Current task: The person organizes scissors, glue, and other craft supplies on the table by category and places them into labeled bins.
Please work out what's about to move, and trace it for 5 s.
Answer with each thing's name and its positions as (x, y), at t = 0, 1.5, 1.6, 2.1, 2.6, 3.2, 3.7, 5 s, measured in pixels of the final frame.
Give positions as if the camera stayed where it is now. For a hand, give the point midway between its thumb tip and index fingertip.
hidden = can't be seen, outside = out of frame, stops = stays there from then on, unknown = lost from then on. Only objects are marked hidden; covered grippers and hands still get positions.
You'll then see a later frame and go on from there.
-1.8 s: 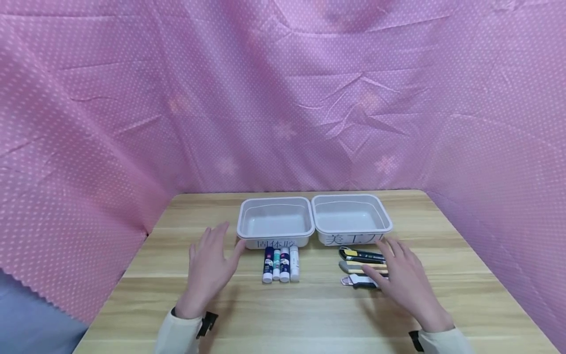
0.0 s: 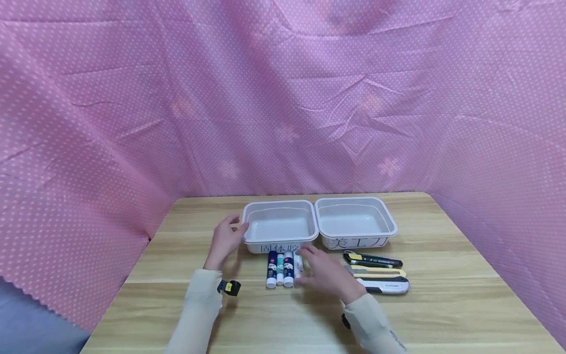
white glue stick: (298, 266) (301, 265) (302, 265) (302, 263) (301, 263) (300, 259) (295, 242) (283, 212)
right hand: (291, 265) (293, 269) (295, 268) (298, 266) (300, 269) (300, 267) (296, 249) (283, 214)

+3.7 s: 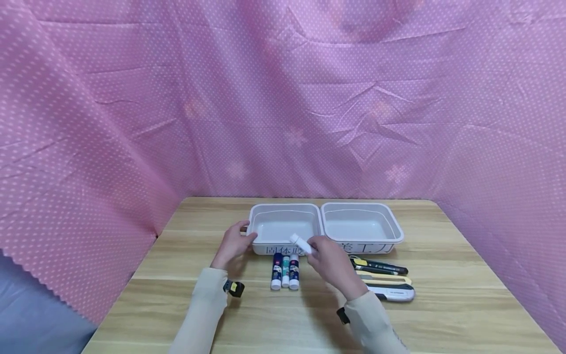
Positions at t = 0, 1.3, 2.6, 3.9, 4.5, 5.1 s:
white glue stick: (302, 245) (291, 215) (289, 227) (285, 240) stops
right hand: (303, 252) (291, 217) (288, 230) (288, 234) (288, 229) (286, 221)

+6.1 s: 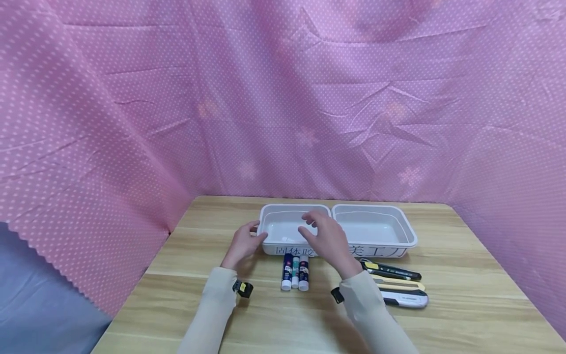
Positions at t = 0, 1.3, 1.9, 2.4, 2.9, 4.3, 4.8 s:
navy glue stick with white ends: (303, 272) (303, 272) (303, 273) (304, 274) (309, 274) (312, 270) (313, 262)
right hand: (296, 223) (294, 260) (293, 267) (294, 270) (301, 268) (304, 270) (309, 264)

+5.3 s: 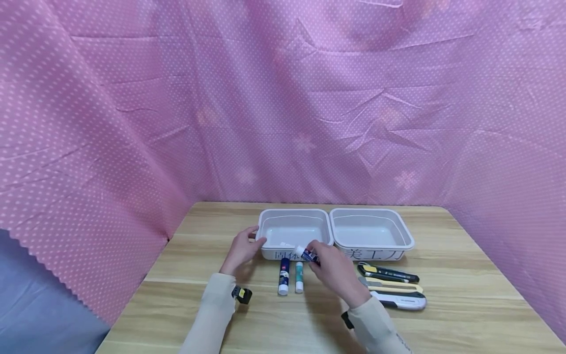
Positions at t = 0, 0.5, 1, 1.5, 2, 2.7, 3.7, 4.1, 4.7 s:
navy glue stick with white ends: (309, 256) (307, 240) (303, 232) (300, 231) (301, 232) (298, 238) (303, 232) stops
right hand: (304, 257) (302, 241) (299, 233) (296, 232) (295, 232) (296, 233) (297, 231) (306, 229) (325, 253)

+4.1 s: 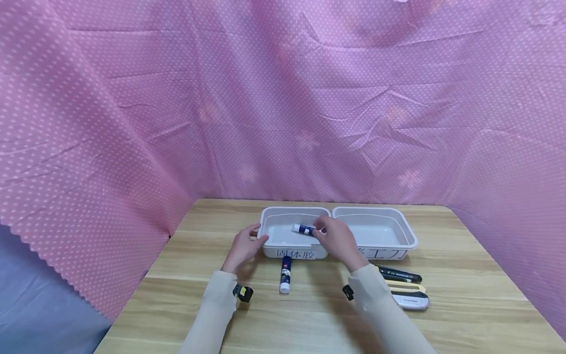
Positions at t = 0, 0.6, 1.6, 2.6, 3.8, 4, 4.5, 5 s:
teal and white glue stick: hidden hidden (352, 280) (346, 283) (339, 284) (338, 278) (337, 263) (331, 250)
right hand: (310, 229) (328, 253) (345, 275) (344, 284) (342, 280) (342, 273) (340, 259) (334, 246)

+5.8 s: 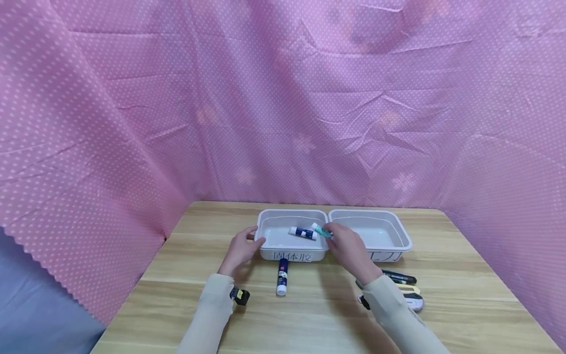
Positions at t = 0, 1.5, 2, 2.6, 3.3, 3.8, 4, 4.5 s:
teal and white glue stick: (323, 232) (310, 231) (306, 233) (303, 233) (304, 245) stops
right hand: (321, 235) (308, 233) (306, 235) (303, 235) (302, 236) stops

